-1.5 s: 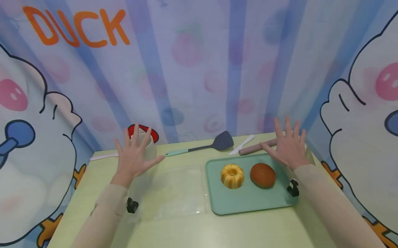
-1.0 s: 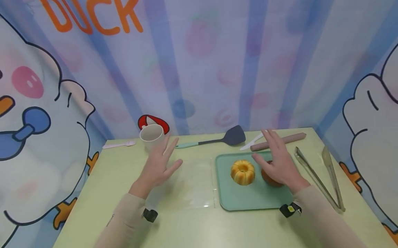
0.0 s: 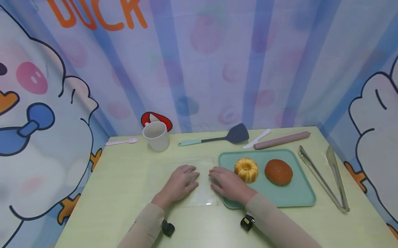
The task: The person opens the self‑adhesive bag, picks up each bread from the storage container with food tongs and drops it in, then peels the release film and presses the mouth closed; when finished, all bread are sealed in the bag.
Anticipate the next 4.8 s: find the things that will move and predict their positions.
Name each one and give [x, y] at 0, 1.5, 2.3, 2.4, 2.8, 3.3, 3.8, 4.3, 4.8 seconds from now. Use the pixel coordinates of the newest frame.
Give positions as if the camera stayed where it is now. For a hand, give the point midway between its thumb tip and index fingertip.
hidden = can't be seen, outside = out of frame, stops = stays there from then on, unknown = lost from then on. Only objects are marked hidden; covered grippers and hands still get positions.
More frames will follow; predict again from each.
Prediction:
left hand: [199, 174] [189, 174] [186, 166] stops
right hand: [209, 176] [208, 178] [206, 180] [207, 180] [209, 177] [233, 165] [270, 161] [309, 165] [320, 172]

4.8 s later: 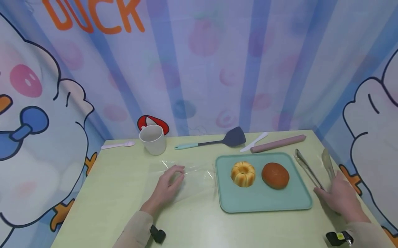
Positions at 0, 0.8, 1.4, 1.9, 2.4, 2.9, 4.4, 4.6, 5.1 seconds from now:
metal food tongs: [322, 179] [321, 170] [319, 169] [309, 179] [304, 184] [301, 187] [277, 171] [268, 170] [248, 171]
round brown bun: [275, 176] [275, 176] [275, 176] [275, 176] [275, 176] [275, 176] [250, 162] [241, 162] [223, 167]
right hand: [316, 175] [317, 167] [315, 169] [306, 176] [301, 180] [298, 183] [277, 171] [269, 169] [251, 169]

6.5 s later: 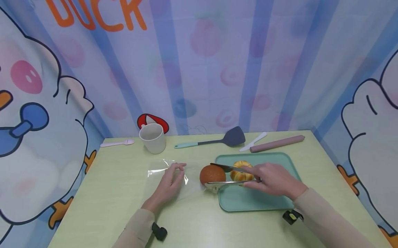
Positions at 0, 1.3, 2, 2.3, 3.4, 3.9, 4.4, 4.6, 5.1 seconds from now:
metal food tongs: [235, 176] [215, 176] [207, 176] [204, 177] [208, 178] [219, 176] [236, 169] [244, 170] [263, 167]
round brown bun: [213, 177] [195, 178] [188, 179] [185, 180] stops
right hand: [237, 173] [218, 172] [209, 173] [206, 174] [212, 176] [225, 171] [242, 166] [249, 167] [265, 166]

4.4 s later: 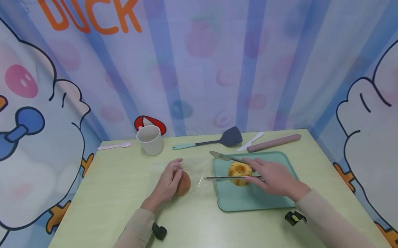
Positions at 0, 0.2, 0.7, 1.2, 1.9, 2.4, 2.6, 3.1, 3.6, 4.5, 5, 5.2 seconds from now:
metal food tongs: [234, 169] [241, 170] [260, 166] [268, 176] [266, 179] [266, 178] [265, 174] [253, 170] [244, 169] [235, 176] [224, 174] [223, 174]
yellow fluted ring bread: [240, 173] [240, 173] [240, 173] [240, 173] [241, 172] [241, 172] [240, 168] [227, 165] [215, 164] [209, 175] [199, 174] [199, 174]
right hand: [240, 166] [246, 166] [262, 165] [269, 173] [267, 177] [267, 176] [267, 174] [257, 170] [248, 168] [238, 173] [228, 171] [227, 171]

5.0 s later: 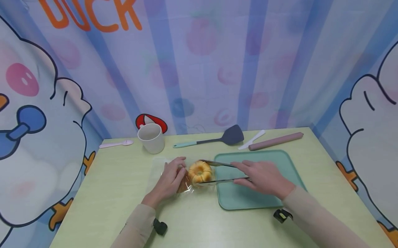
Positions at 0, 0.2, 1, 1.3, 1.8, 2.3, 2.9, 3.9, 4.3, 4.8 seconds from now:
metal food tongs: [225, 173] [224, 172] [221, 174] [223, 175] [230, 175] [250, 169] [290, 157] [313, 167] [315, 174] [315, 174]
right hand: [229, 169] [228, 169] [225, 171] [226, 172] [233, 172] [252, 168] [288, 158] [307, 165] stops

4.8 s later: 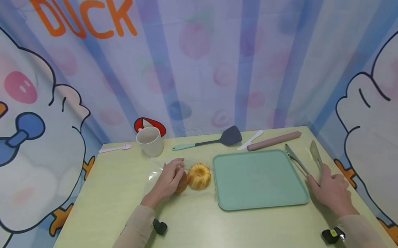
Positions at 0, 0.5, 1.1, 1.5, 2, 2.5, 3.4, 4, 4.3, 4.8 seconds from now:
clear self-adhesive plastic bag: [180, 178] [181, 178] [181, 177] [181, 177] [181, 177] [180, 178] [186, 180] [191, 180] [193, 180] [198, 172]
round brown bun: [180, 183] [180, 183] [180, 183] [180, 183] [180, 183] [180, 183] [179, 184] [188, 184] [191, 183] [198, 175]
yellow fluted ring bread: [199, 176] [199, 176] [199, 176] [199, 176] [199, 176] [199, 176] [199, 172] [202, 165] [201, 163] [201, 159]
left hand: [185, 164] [185, 164] [192, 158] [205, 155] [210, 155] [211, 157] [200, 148] [191, 144] [187, 143] [181, 141]
right hand: [307, 166] [269, 167] [230, 179] [217, 184] [208, 185] [205, 190] [210, 180] [214, 167] [216, 162] [218, 152]

